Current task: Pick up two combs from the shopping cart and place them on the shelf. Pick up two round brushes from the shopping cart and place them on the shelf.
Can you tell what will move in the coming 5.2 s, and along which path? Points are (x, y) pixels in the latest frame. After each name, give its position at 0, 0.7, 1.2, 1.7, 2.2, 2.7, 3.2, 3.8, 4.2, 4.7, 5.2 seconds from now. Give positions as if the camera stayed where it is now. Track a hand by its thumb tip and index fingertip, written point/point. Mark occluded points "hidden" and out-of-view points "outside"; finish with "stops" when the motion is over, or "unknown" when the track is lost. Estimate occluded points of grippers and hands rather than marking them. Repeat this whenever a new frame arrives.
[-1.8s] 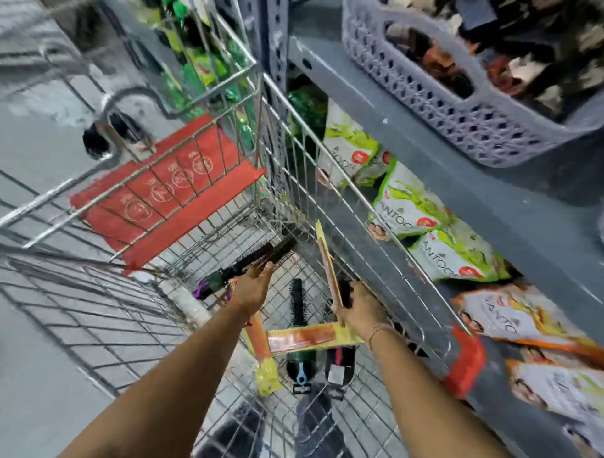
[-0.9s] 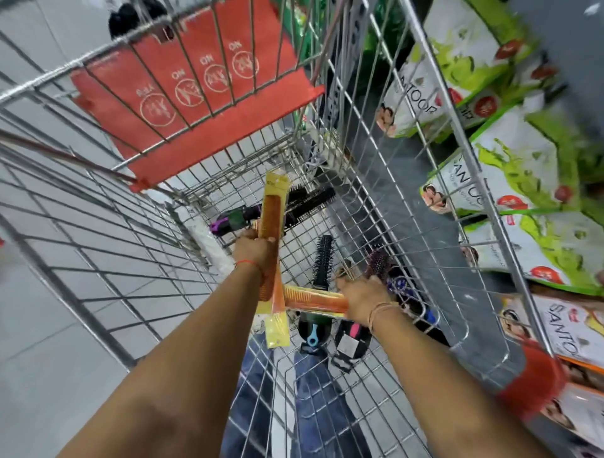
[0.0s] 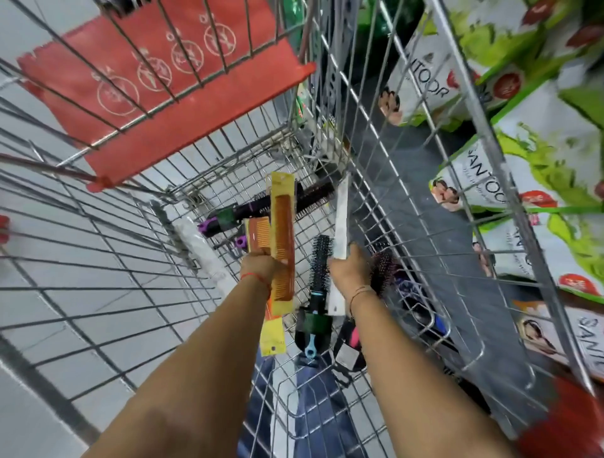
orange comb in yellow sleeve: (282, 243) (336, 223) hidden hidden hidden hidden hidden hidden hidden hidden hidden
orange comb in yellow sleeve: (340, 241) (437, 227) hidden hidden hidden hidden hidden hidden hidden hidden hidden
black round brush with blue handle: (317, 297) (317, 297) (317, 297) (317, 297) (317, 297) (317, 297) (317, 297) (320, 288) (316, 268) (325, 270) (313, 275)
black round brush with pink handle: (368, 302) (368, 302) (368, 302) (368, 302) (368, 302) (368, 302) (368, 302) (367, 306) (367, 258) (344, 274) (358, 275)
left hand: (285, 267)/(281, 261) (293, 258)/(309, 267) unknown
right hand: (330, 256)/(342, 250) (411, 275)/(438, 259) unknown

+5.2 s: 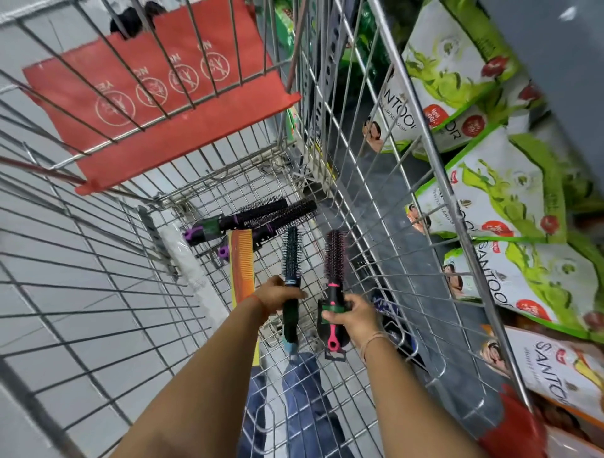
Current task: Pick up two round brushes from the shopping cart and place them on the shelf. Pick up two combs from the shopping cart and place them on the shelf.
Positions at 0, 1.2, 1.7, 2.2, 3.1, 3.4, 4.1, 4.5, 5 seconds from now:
wide orange comb in yellow sleeve: (243, 281) (243, 281) (243, 281) (243, 281) (243, 281) (243, 281) (299, 287) (325, 295) (316, 299)
orange comb in white-backed yellow sleeve: (195, 280) (195, 280) (195, 280) (195, 280) (195, 280) (195, 280) (188, 264) (267, 278) (274, 275)
right hand: (320, 318)/(332, 305) outside unknown

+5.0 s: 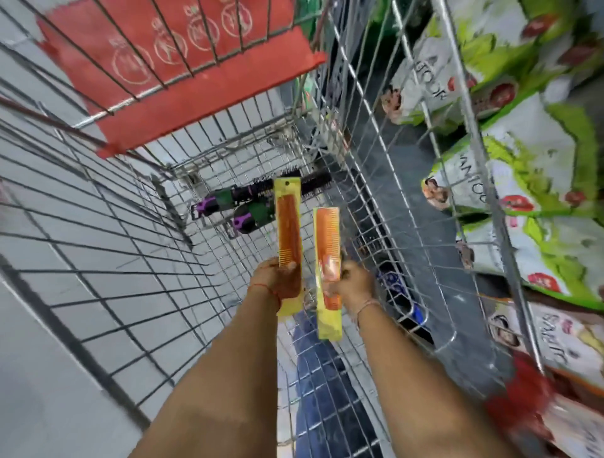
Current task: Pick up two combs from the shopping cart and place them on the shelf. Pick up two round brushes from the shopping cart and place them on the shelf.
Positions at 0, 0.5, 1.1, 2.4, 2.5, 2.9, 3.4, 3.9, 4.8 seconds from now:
wide orange comb in yellow sleeve: (328, 270) (521, 309) hidden outside stops
orange comb in white-backed yellow sleeve: (289, 246) (522, 288) hidden outside stops
black round brush with purple handle: (245, 193) (245, 193) (245, 193) (245, 193) (245, 193) (245, 193) (245, 193) (261, 201) (345, 209)
black round brush with purple handle: (272, 206) (272, 206) (272, 206) (272, 206) (272, 206) (272, 206) (272, 206) (294, 201) (438, 236)
left hand: (290, 268)/(288, 262) (384, 243)/(421, 269) unknown
right hand: (321, 290)/(329, 275) (421, 304)/(463, 310) unknown

